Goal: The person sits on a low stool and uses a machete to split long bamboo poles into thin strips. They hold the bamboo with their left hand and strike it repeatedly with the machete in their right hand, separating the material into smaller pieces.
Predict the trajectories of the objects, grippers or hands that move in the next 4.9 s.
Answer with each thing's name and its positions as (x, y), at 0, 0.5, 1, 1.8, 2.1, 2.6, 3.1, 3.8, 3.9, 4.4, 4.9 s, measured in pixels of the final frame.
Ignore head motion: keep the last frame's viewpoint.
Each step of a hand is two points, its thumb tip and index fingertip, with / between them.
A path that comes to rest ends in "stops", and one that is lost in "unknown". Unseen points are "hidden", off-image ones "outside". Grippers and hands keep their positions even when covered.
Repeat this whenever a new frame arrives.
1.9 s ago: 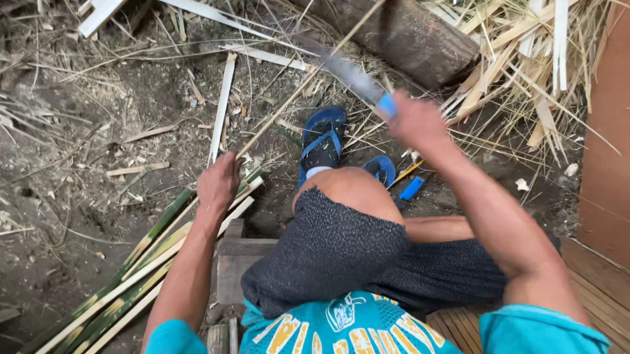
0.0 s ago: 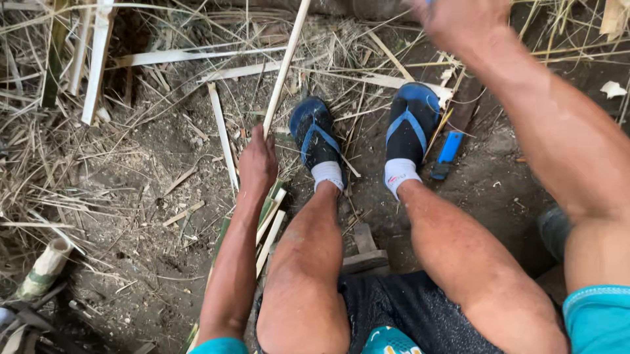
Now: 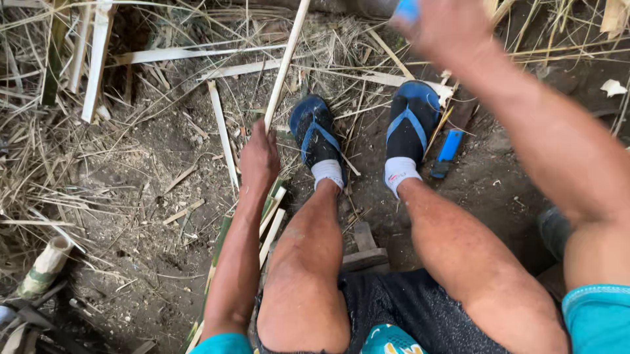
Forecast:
machete with blue handle: (406, 9) (352, 9) outside (310, 128) (380, 2) (384, 19) (323, 73) (298, 159) (340, 83) (330, 71) (320, 93)
thin green-backed bamboo strip: (285, 69) (287, 76) (273, 85) (286, 92) (281, 117) (284, 122) (280, 101) (292, 102) (289, 107) (292, 105) (285, 116)
left hand: (272, 129)/(263, 122) (255, 215)/(252, 210) (232, 237)/(232, 231) (252, 214)/(250, 210) (245, 230)/(239, 222) (310, 51)/(322, 51) (260, 177)/(264, 176) (258, 198)/(256, 192) (257, 202)/(255, 197) (260, 210)/(258, 204) (237, 244)/(231, 240)
right hand: (375, 53)/(406, 38) (384, 64)/(413, 48) outside (360, 121)/(376, 105) (410, 39)/(440, 32) (389, 66)/(416, 65) (370, 104)/(396, 94) (350, 146)/(370, 130) (370, 109)/(396, 96) (362, 123)/(389, 109) (423, 40)/(445, 24)

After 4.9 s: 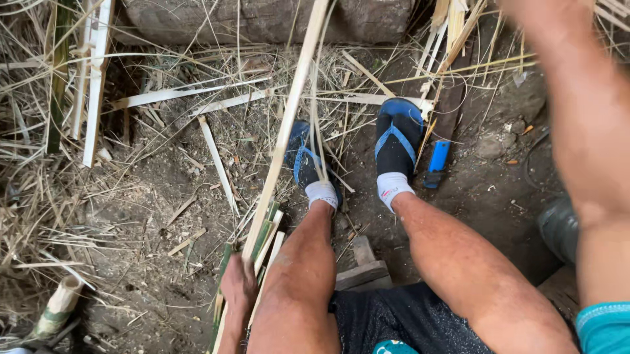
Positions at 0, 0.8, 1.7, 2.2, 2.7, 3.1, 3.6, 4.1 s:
machete with blue handle: (314, 100) (304, 131) (346, 8) outside outside outside (348, 31) (354, 47)
thin green-backed bamboo strip: (285, 128) (296, 113) (287, 95) (295, 101) (298, 95) (297, 105) (304, 89) (299, 99)
left hand: (251, 258)/(245, 255) (272, 208)/(270, 203) (264, 198)/(262, 192) (259, 259)/(256, 254) (267, 236)/(267, 234) (301, 47)/(308, 50) (305, 108)/(305, 115) (292, 139)/(298, 139)
right hand: (407, 35)/(427, 17) (355, 146)/(373, 131) (389, 50)/(422, 38) outside outside outside (407, 55)/(429, 37) (413, 73)/(434, 59)

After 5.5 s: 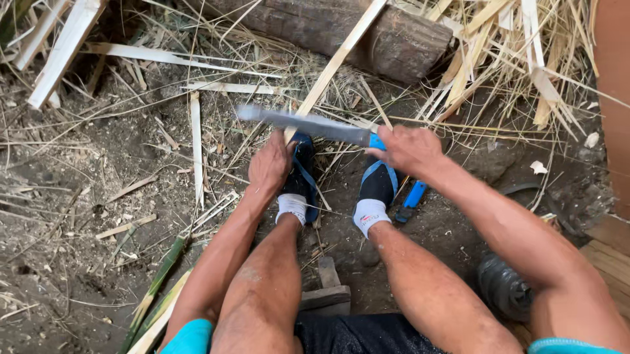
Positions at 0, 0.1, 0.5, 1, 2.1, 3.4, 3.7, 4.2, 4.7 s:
machete with blue handle: (325, 128) (407, 48) (338, 109) (332, 114) (305, 124) (440, 36) stops
thin green-backed bamboo strip: (298, 118) (291, 124) (307, 114) (304, 114) (287, 109) (289, 168) (286, 161) (264, 154) (189, 261)
left hand: (293, 142)/(279, 139) (287, 146)/(274, 141) (293, 148)/(284, 143) (283, 147)/(278, 147) (274, 139)/(278, 134) (183, 52)/(192, 27) (280, 162)/(272, 139) (270, 147)/(265, 125) (207, 265)/(206, 257)
right hand: (387, 126)/(411, 119) (437, 89)/(452, 90) (382, 132)/(396, 123) (384, 122)/(404, 112) (361, 127)/(379, 117) (430, 81)/(428, 98) (429, 84)/(427, 101) (427, 82)/(427, 98) (426, 80)/(427, 96)

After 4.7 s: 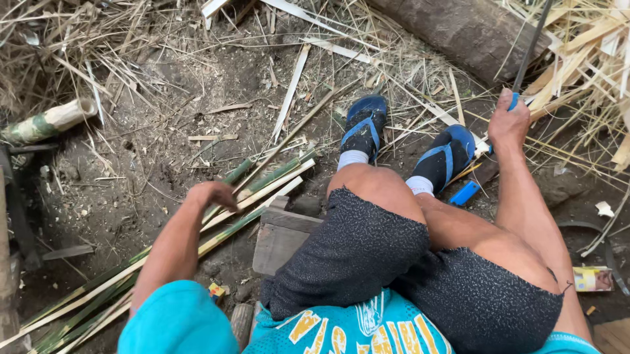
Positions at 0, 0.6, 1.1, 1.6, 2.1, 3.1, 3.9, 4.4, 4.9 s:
machete with blue handle: (531, 51) (517, 24) (493, 9) outside (443, 7) (500, 38) (513, 48) outside (492, 14)
thin green-backed bamboo strip: (236, 192) (223, 224) (261, 187) (261, 187) (261, 187) (261, 187) hidden hidden hidden
wide pale bamboo strip: outside outside outside outside outside (365, 19) (440, 38) (461, 48) (444, 58)
left hand: (248, 202)/(248, 198) (301, 180)/(297, 165) (282, 123)/(282, 118) (239, 18)/outside (238, 18)/(233, 7) (300, 123)/(282, 134) (400, 86)/(400, 77) (457, 56)/(467, 49) (431, 74)/(433, 85)
right hand: (505, 87)/(500, 106) (493, 63)/(490, 76) (471, 59)/(464, 73) (434, 42)/(443, 49) (440, 59)/(448, 64) (470, 99)/(476, 102) (493, 96)/(482, 110) (575, 37)/(590, 39) (492, 75)/(513, 80)

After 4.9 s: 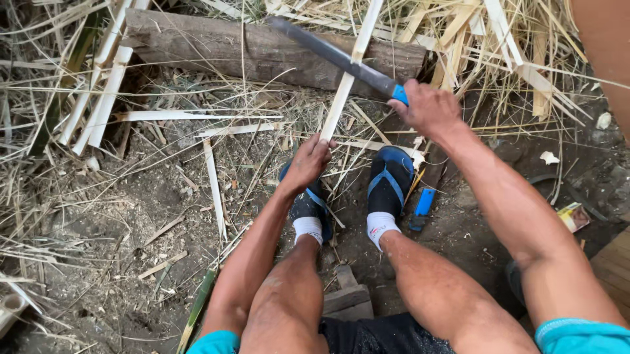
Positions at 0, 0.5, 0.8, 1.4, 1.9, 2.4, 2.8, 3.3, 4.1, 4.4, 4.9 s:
machete with blue handle: (354, 67) (382, 45) (328, 93) (318, 128) (373, 53) (335, 103) (361, 73) (335, 90) (288, 196) (390, 50) (399, 62)
wide pale bamboo strip: (341, 98) (338, 104) (319, 104) (319, 115) (300, 135) (310, 133) (309, 140) (310, 146) (306, 149) (300, 153) (314, 140)
left hand: (329, 140)/(337, 146) (321, 153)/(325, 160) (293, 186)/(296, 195) (306, 153)/(307, 166) (261, 231)/(267, 239) (311, 137)/(318, 145) (274, 200)/(282, 215) (283, 202)/(287, 202) (260, 239)/(263, 239) (252, 270)/(255, 269) (321, 133)/(324, 131)
right hand: (382, 118)/(403, 112) (398, 101)/(414, 97) (387, 98)/(401, 87) (366, 130)/(388, 119) (383, 111)/(406, 106) (364, 134)/(385, 131) (384, 102)/(403, 104) (375, 107)/(400, 103) (372, 110)/(389, 108) (418, 80)/(436, 88) (401, 91)/(418, 99)

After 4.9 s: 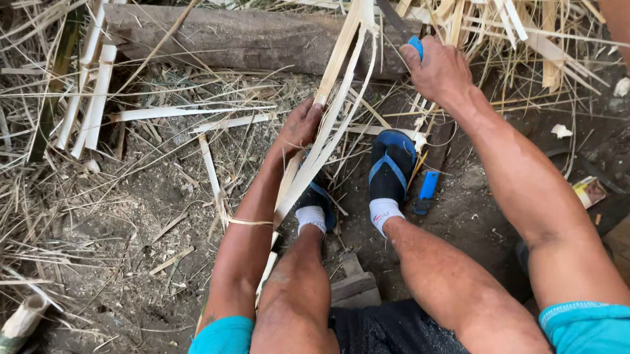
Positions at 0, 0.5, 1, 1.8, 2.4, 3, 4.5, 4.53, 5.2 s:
machete with blue handle: (396, 20) (353, 48) (348, 62) (392, 33) (345, 79) (345, 133) (342, 71) (342, 71) (354, 59)
wide pale bamboo strip: (313, 116) (302, 133) (302, 139) (298, 133) (309, 137) (302, 135) (294, 151) stops
forked bamboo shaving: hidden hidden hidden hidden hidden hidden (294, 53) (295, 53) (258, 72)
left hand: (317, 108)/(320, 106) (283, 191)/(288, 193) (265, 226)/(270, 235) (290, 140)/(299, 139) (275, 210)/(279, 217) (266, 221)/(270, 232) (288, 78)/(288, 87) (287, 79)/(286, 86) (252, 37)/(253, 36)
right hand: (399, 53)/(419, 61) (383, 92)/(406, 87) (378, 97)/(401, 91) (412, 62)/(435, 66) (378, 112)/(401, 102) (414, 89)/(429, 86) (366, 109)/(380, 117) (364, 108)/(381, 117) (379, 102)/(377, 123)

